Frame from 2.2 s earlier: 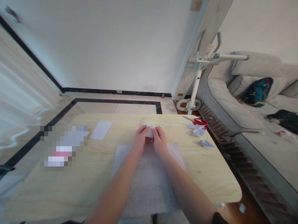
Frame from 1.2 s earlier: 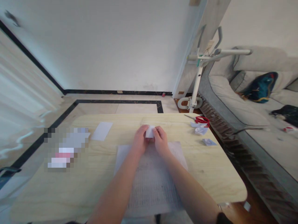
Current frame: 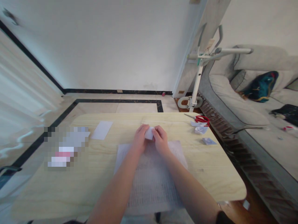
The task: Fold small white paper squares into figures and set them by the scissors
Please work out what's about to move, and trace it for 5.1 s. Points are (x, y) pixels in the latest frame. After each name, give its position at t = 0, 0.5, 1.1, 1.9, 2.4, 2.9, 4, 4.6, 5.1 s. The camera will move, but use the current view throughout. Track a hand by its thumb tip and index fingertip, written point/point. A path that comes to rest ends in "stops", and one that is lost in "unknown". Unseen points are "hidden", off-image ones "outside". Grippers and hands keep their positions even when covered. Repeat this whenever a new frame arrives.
small white folded paper: (149, 134) (149, 132) (151, 130) (152, 126) (153, 127) (152, 127) (153, 124) (153, 125) (149, 126)
left hand: (150, 126)/(149, 129) (151, 125)/(150, 128) (152, 125)/(150, 128) (150, 125)/(149, 131) (153, 128)/(150, 122) (151, 127)/(148, 121) (151, 126)/(152, 129) (151, 125)/(151, 128) (147, 125)/(149, 126)
right hand: (153, 129)/(153, 134) (153, 128)/(153, 132) (155, 127)/(156, 132) (157, 125)/(156, 127) (156, 128)/(158, 122) (154, 127)/(154, 122) (155, 127)/(153, 132) (155, 127)/(155, 128) (150, 131)/(152, 125)

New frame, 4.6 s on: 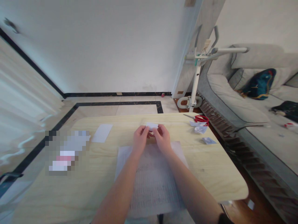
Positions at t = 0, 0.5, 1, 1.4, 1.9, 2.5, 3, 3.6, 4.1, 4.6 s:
small white folded paper: (152, 126) (149, 127) (150, 130) (151, 126) (151, 130) (150, 131) (148, 130) (149, 131) (148, 131) (150, 132)
right hand: (154, 128)/(154, 129) (150, 133)/(151, 126) (153, 130)/(151, 132) (152, 130)/(150, 126) (154, 129)/(154, 125) (152, 130)/(151, 124) (151, 132)/(149, 124) (152, 132)/(149, 124) (152, 133)/(148, 124) (154, 131)/(152, 129)

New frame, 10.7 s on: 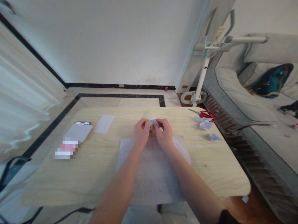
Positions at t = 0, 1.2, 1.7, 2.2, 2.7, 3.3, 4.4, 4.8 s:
small white folded paper: (153, 124) (155, 123) (159, 129) (159, 126) (159, 126) (155, 124) stops
left hand: (149, 123)/(152, 125) (153, 121)/(154, 119) (158, 124)/(156, 120) (160, 125)/(159, 126) (158, 123)/(159, 126) (159, 124)/(160, 127) (156, 122)/(157, 125) (155, 122)/(156, 126)
right hand: (156, 126)/(155, 123) (159, 126)/(156, 121) (160, 121)/(158, 122) stops

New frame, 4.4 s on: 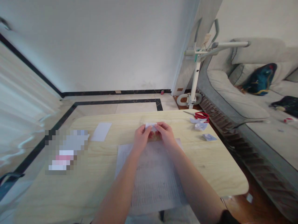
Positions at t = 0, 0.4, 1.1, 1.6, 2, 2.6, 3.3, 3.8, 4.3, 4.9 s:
left hand: (152, 126)/(153, 129) (151, 126)/(152, 130) (152, 126)/(153, 132) (154, 127)/(154, 131) (154, 127)/(154, 131) (152, 127)/(153, 134) stops
right hand: (155, 125)/(156, 127) (155, 125)/(156, 128) (156, 125)/(157, 130) (156, 125)/(157, 130) (155, 126)/(156, 129) (154, 127)/(157, 132) (156, 126)/(159, 132) (157, 126)/(160, 132) (159, 126)/(163, 131) (155, 126)/(157, 131)

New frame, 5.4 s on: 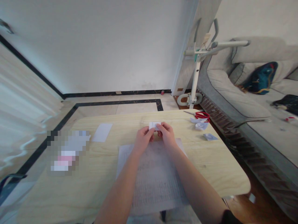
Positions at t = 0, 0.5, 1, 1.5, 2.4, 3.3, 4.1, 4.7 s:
left hand: (154, 128)/(155, 133) (154, 128)/(154, 134) (152, 130)/(153, 124) (155, 129)/(154, 124) (154, 127)/(155, 125) (155, 126)/(156, 127) (154, 126)/(155, 126) (153, 126)/(154, 126)
right hand: (157, 124)/(159, 130) (160, 124)/(161, 127) (159, 124)/(160, 128) (156, 125)/(154, 126) stops

